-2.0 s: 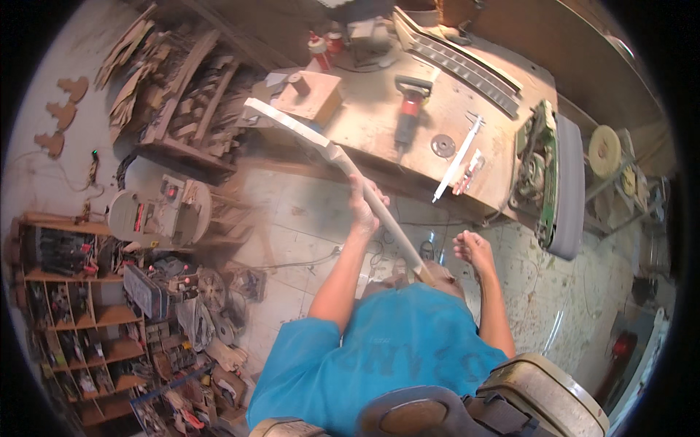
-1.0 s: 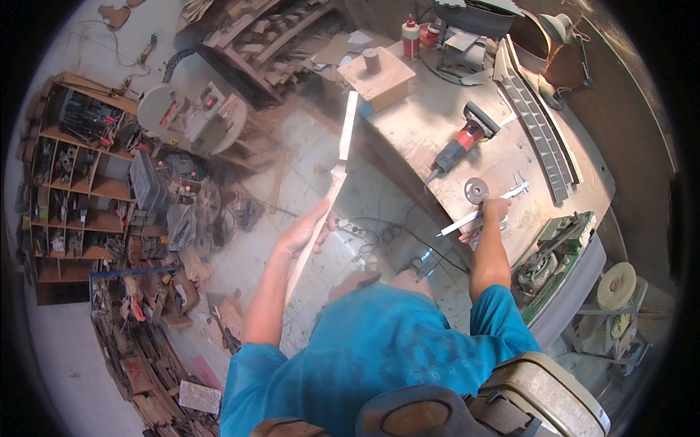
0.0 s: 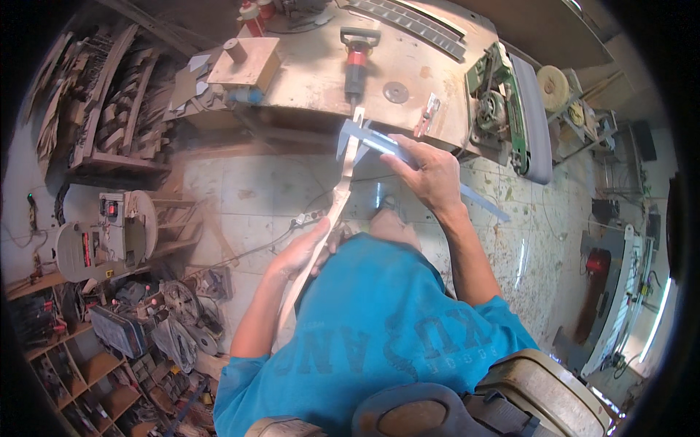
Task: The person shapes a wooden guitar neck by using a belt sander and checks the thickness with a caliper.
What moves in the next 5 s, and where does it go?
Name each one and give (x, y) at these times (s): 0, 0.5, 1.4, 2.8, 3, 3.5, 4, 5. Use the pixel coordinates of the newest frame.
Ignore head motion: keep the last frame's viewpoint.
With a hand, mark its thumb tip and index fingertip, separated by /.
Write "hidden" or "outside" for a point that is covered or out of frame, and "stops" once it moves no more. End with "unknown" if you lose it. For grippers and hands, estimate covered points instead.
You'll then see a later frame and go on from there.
wooden guitar neck: (329, 224) (324, 236) (335, 239) (342, 226) (345, 222) stops
long steel caliper: (427, 167) (422, 194) (440, 197) (451, 212) (449, 214) (445, 222) stops
left hand: (323, 215)/(333, 251) (318, 228)/(325, 264) (328, 231)/(333, 269) (348, 238)/(335, 230) (349, 236)/(336, 227) (352, 237)/(336, 232) stops
right hand: (388, 158)/(396, 137) (390, 183)/(389, 162) (399, 186)/(405, 179) (417, 196)/(422, 167) (413, 197)/(420, 169) (405, 197)/(411, 173) (403, 197)/(409, 175) (399, 198)/(408, 182)

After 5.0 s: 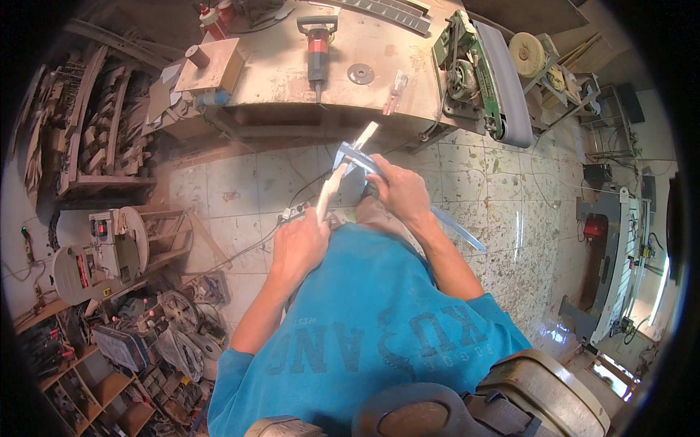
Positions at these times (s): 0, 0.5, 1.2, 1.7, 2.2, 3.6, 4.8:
wooden guitar neck: (322, 209) (320, 208) (319, 208) (315, 211) (311, 212) (294, 154) (490, 196)
long steel caliper: (411, 193) (410, 192) (406, 193) (402, 194) (395, 194) (381, 90) (415, 83)
left hand: (323, 224)/(310, 222) (321, 224)/(308, 222) (320, 224)/(307, 221) (317, 226)/(304, 223) (314, 226)/(300, 221) (283, 148)/(303, 166) (445, 154)/(452, 154)
right hand: (369, 176)/(377, 160) (368, 176)/(375, 158) (366, 177)/(373, 158) (362, 178)/(370, 159) (359, 179)/(365, 160) (378, 73)/(383, 70) (530, 257)/(544, 214)

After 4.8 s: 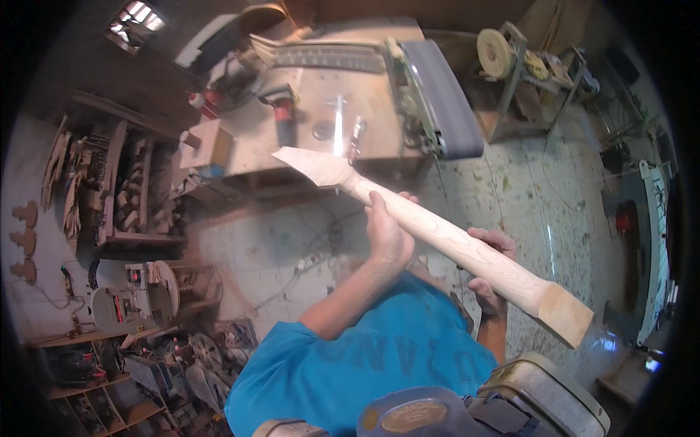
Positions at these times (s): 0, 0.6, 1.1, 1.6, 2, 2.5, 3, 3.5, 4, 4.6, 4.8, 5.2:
wooden guitar neck: (421, 223) (521, 246) (544, 204) (542, 178) (539, 171) (541, 160) (540, 149) (540, 147) (543, 146) (544, 147) (539, 140) (544, 138)
left hand: (372, 191)/(389, 189) (419, 178)/(441, 175) (443, 148)/(455, 139) (446, 150)/(456, 138) (446, 150)/(457, 135) (448, 147)/(460, 138) (448, 152)/(460, 142) (443, 152)/(457, 143) (448, 152)/(461, 143) (455, 148)/(464, 142) (447, 146)/(457, 139) (448, 147)/(458, 137)
right hand: (470, 283)/(495, 228) (551, 265)/(570, 247) (556, 184)/(574, 179) (537, 139)/(554, 139) (528, 126)/(545, 128) (527, 114)/(544, 122) (529, 97)/(542, 106) (525, 92)/(537, 104) (530, 90)/(542, 103) (529, 88)/(541, 102) (519, 84)/(534, 96) (521, 83)/(538, 93)

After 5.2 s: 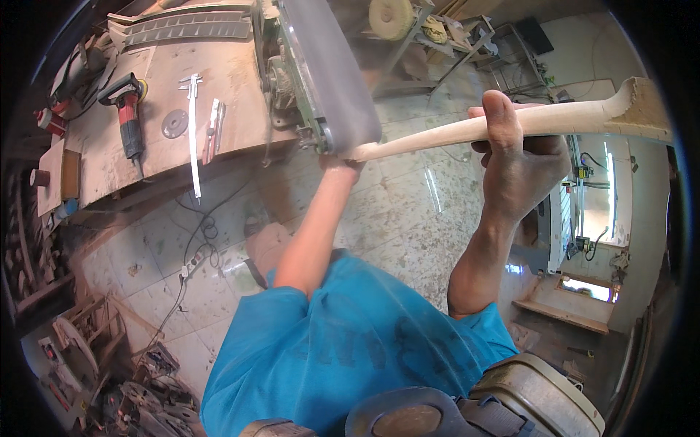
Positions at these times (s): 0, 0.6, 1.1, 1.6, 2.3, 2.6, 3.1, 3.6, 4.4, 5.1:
wooden guitar neck: (465, 131) (468, 147) (333, 231) (206, 275) (82, 309) (101, 325) (126, 327) (138, 330) (141, 338) (151, 327)
long steel caliper: (192, 134) (192, 134) (192, 134) (192, 134) (192, 134) (192, 136) (139, 149) (111, 311) (136, 314) (158, 289)
left hand: (326, 128)/(338, 114) (319, 135)/(333, 122) (189, 256)/(205, 225) (218, 283)/(235, 265) (84, 314)/(89, 299) (104, 330)/(105, 317) (126, 334)/(143, 330) (141, 343)/(150, 327) (146, 348)/(148, 331) (156, 340)/(162, 325)
right hand: (483, 88)/(495, 100) (528, 130)/(512, 133) (428, 208)/(413, 204) (308, 256)/(288, 263) (190, 166)/(217, 142) (193, 157)/(198, 166) (166, 147)/(176, 150) (105, 279)/(93, 244) (129, 284)/(118, 261) (145, 269)/(144, 247)

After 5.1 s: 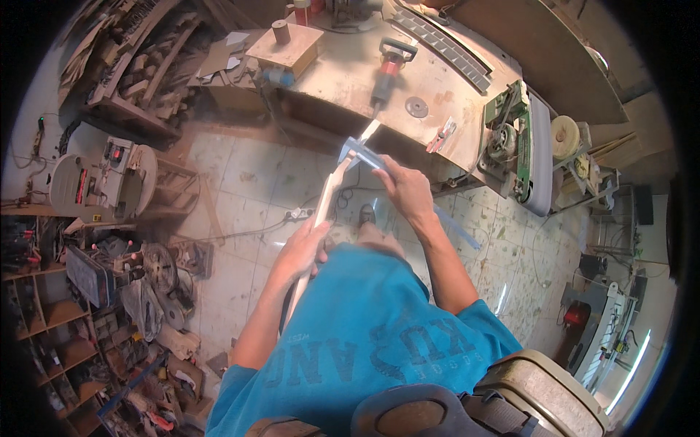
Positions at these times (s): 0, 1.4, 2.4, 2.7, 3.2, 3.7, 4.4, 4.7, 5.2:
wooden guitar neck: (322, 213) (338, 206) (347, 200) (352, 196) (359, 185) (337, 153) (390, 73) (454, 179) (521, 282)
long steel caliper: (411, 189) (426, 181) (432, 176) (434, 174) (435, 164) (436, 140) (437, 122) stops
left hand: (325, 224)/(325, 220) (345, 212)/(340, 212) (354, 205)/(350, 212) (359, 201)/(354, 214) (361, 193)/(359, 210) (331, 161)/(342, 179) (377, 70)/(401, 74) (448, 173)/(469, 170) (446, 180)/(467, 187)
right hand: (377, 172)/(384, 159) (391, 166)/(398, 156) unknown

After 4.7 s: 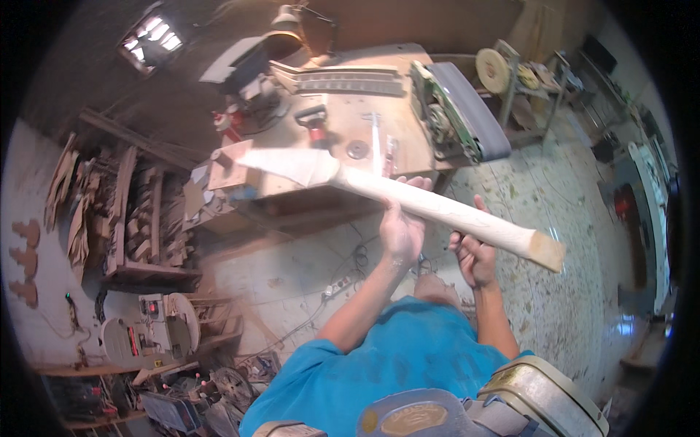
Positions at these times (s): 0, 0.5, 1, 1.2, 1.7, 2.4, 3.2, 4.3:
wooden guitar neck: (394, 193) (524, 228) (558, 196) (561, 179) (552, 160) (552, 154) (551, 147) (553, 147)
left hand: (383, 194)/(403, 177) (405, 193)/(430, 185) (458, 169)/(474, 166) (469, 161)/(480, 157) stops
right hand: (463, 241)/(475, 201) (566, 238)/(569, 225) (571, 188)/(585, 183) (563, 159)/(579, 155) (541, 133)/(561, 132) (544, 123)/(560, 127) (545, 108)/(558, 118) (541, 115)/(555, 119)

